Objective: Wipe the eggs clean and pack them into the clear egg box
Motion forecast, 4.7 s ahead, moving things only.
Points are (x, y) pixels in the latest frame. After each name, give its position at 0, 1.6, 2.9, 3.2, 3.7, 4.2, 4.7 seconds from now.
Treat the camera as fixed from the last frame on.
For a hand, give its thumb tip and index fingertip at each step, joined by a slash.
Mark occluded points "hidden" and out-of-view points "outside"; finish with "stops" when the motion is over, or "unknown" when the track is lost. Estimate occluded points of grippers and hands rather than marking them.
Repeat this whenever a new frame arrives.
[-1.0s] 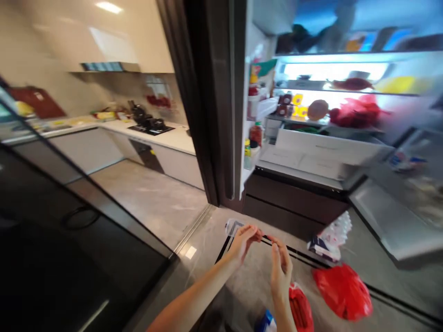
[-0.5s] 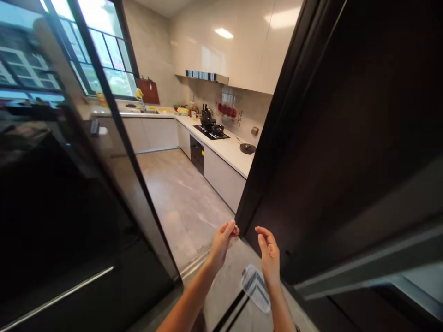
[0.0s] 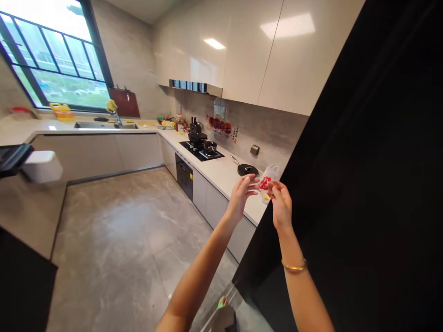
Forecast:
long white and yellow carton: hidden (265, 97) (295, 100) (305, 62) (260, 114) (235, 150) (224, 198)
glossy white cabinet door: (303, 57) (313, 53) (294, 58) (294, 58) (283, 57) (238, 83) hidden
left hand: (250, 178)/(254, 177) (269, 102)/(271, 101) (290, 100)/(292, 95) (290, 82)/(290, 72) (249, 126)/(249, 122) (229, 152)/(230, 149) (225, 201)/(231, 196)
right hand: (274, 187)/(273, 182) (275, 111)/(275, 119) (297, 100)/(308, 96) (301, 77)/(315, 79) (277, 120)/(286, 109) (246, 118)/(249, 115) (222, 206)/(233, 204)

